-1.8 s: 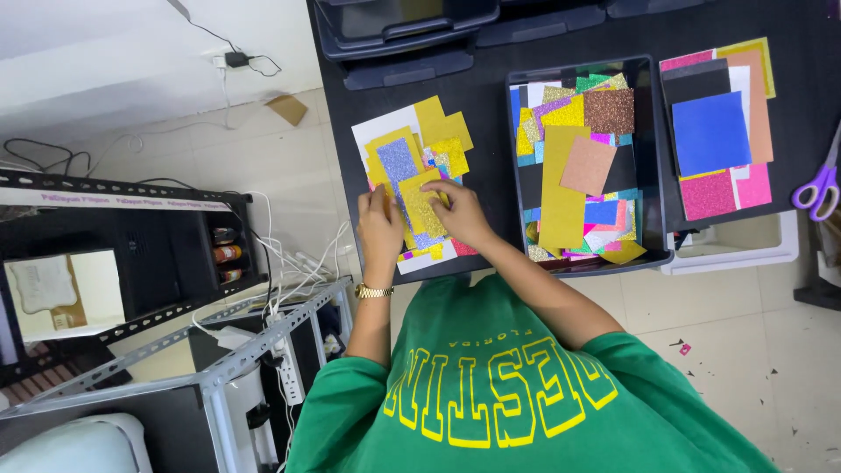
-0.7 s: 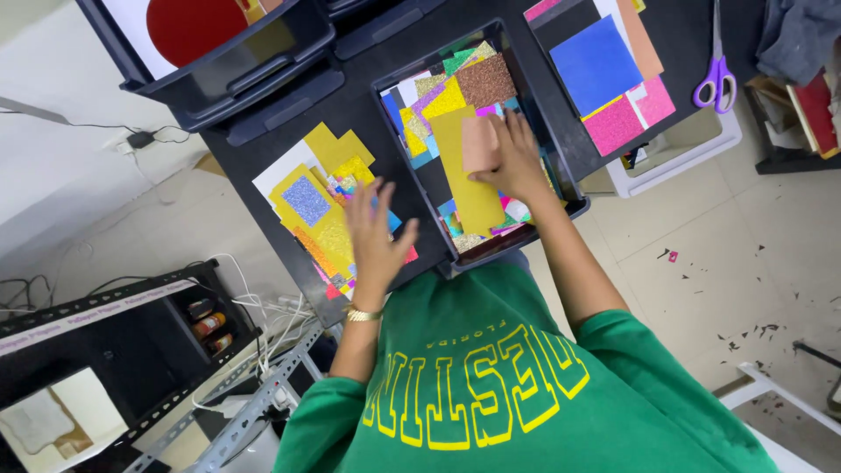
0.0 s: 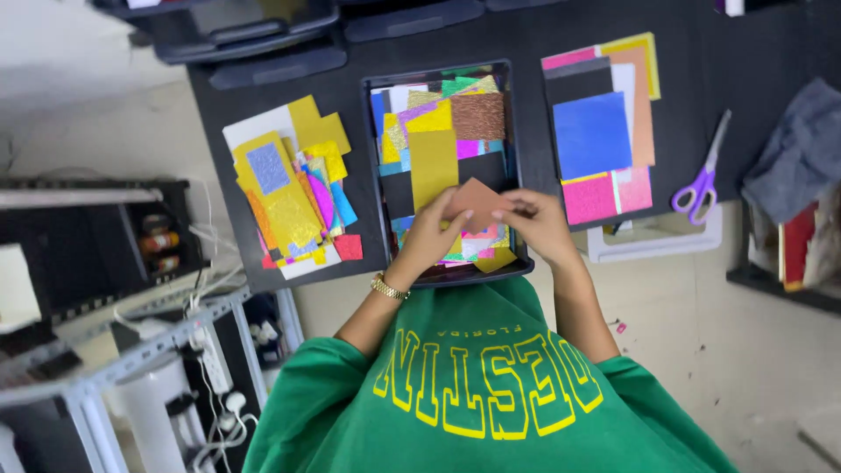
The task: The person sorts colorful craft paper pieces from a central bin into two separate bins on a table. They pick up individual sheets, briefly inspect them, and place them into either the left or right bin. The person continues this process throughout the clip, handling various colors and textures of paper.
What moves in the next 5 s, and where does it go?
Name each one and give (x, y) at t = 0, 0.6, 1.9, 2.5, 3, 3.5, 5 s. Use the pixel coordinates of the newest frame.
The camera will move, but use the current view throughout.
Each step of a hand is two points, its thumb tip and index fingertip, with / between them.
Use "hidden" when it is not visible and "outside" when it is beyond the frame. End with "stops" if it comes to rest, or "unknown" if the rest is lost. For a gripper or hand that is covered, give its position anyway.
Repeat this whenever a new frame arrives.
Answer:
peach paper square: (477, 205) (302, 209) (287, 216) stops
long mustard yellow sheet: (434, 177) (434, 177) (436, 189) (436, 191) (297, 165) (316, 190) (235, 210)
long black sheet: (463, 176) (463, 176) (463, 176) (463, 176) (431, 189) (472, 151) (242, 214)
left hand: (477, 215)/(468, 183) (304, 225)/(288, 218) (455, 210)/(413, 176) (445, 201)/(413, 144) (272, 153)/(272, 137) (297, 200)/(298, 186) (231, 223)/(211, 209)
right hand: (490, 211)/(492, 198) (503, 209)/(501, 209) (562, 201)/(554, 196) (532, 212)/(527, 205) (446, 210)/(444, 159) (474, 181)/(482, 172) (438, 205)/(431, 158)

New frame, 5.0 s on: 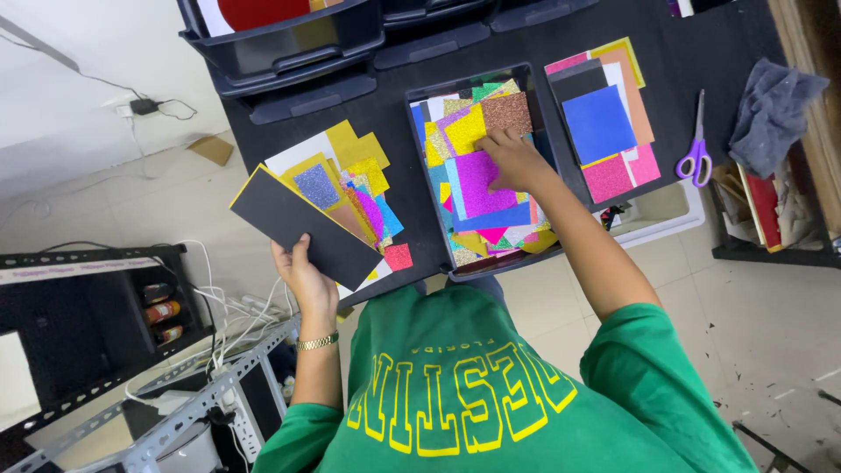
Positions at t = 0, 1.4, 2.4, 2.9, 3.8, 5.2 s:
long mustard yellow sheet: (302, 223) (615, 104) (584, 115) (584, 115) hidden hidden
long black sheet: (306, 229) (610, 106) (571, 102) stops
magenta glitter square: (485, 183) (759, 164) (728, 110) (696, 96) (608, 124) (340, 228)
light blue glitter square: (456, 188) (765, 159) (733, 105) (699, 93) (597, 122) (595, 125)
small gold glitter scrap: hidden (702, 190) (684, 135) (499, 150) (414, 208) (275, 302)
left hand: (304, 234)/(283, 223) (607, 119)/(595, 90) (674, 134)/(667, 121) (490, 151)/(478, 142) (405, 219)/(386, 211) (277, 306)/(267, 302)
right hand: (489, 192)/(477, 151) (764, 169)/(772, 158) (736, 120)/(744, 110) (698, 101)/(722, 90) (616, 116)/(629, 98) (335, 218)/(317, 200)

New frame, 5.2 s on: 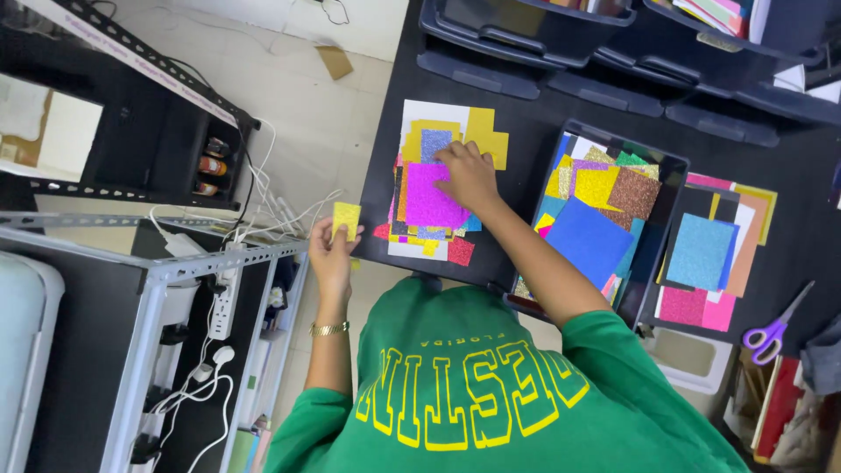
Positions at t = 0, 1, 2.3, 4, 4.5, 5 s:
long black sheet: (692, 205) (692, 205) (693, 209) (717, 216) stops
magenta glitter square: (436, 196) (461, 206) stops
light blue glitter square: (700, 252) (700, 252) (722, 256) (728, 264) stops
small gold glitter scrap: (346, 221) (442, 198) stops
royal blue square sheet: (587, 243) (587, 243) (587, 243) (587, 243) (594, 267) (561, 268)
left hand: (346, 226)/(339, 216) (571, 240)/(585, 220) (702, 239)/(672, 211) (713, 246)/(708, 204) (599, 268)/(596, 211) (582, 255)/(578, 228)
right hand: (438, 185)/(434, 160) (694, 314)/(701, 309) (737, 268)/(752, 258) unknown

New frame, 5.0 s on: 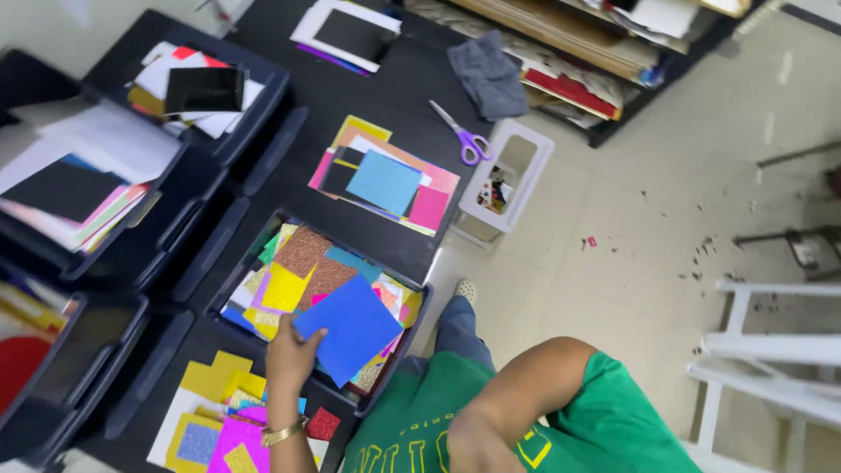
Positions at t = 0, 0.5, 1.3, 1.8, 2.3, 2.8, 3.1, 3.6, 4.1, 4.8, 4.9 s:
royal blue square sheet: (348, 330) (187, 376) (262, 371) (224, 449) outside (203, 460) (214, 418) (185, 436) (233, 437) (221, 415) (262, 413)
hot pink paper square: (360, 328) (352, 321) (340, 289) (238, 227) (77, 168) (61, 207) hidden hidden hidden hidden hidden
teal rectangular sheet: hidden (294, 327) (294, 327) (294, 327) (294, 327) (294, 327) (294, 327) (302, 318) (277, 332) (283, 343) (279, 372)
left hand: (323, 328)/(299, 325) (222, 420)/(192, 409) (245, 418)/(233, 407) outside outside outside (219, 451)/(184, 469) (193, 462)/outside (238, 470)/outside (224, 464)/(206, 453) (250, 454)/(228, 431)

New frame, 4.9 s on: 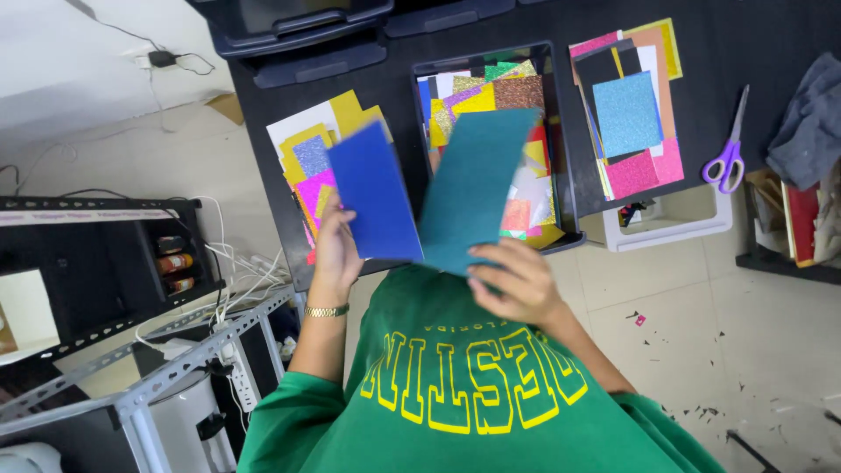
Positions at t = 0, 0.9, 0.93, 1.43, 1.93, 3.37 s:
royal blue square sheet: (374, 192) (430, 280) (433, 271) (492, 220) (640, 112) (702, 76)
teal rectangular sheet: (476, 192) (410, 201) (406, 197) (487, 156) (640, 54) (694, 29)
brown glitter paper piece: hidden (476, 184) (475, 184) (495, 169) (516, 154) (498, 204)
left hand: (352, 213)/(346, 179) (411, 287)/(394, 247) (411, 285)/(391, 245) (472, 237)/(458, 198) (533, 176)/(519, 139) (481, 214)/(479, 194)
right hand: (472, 278)/(471, 275) (479, 199)/(479, 184) (481, 198)/(477, 183) (508, 226)/(511, 207) (646, 117)/(658, 95) (779, 146)/(762, 84)

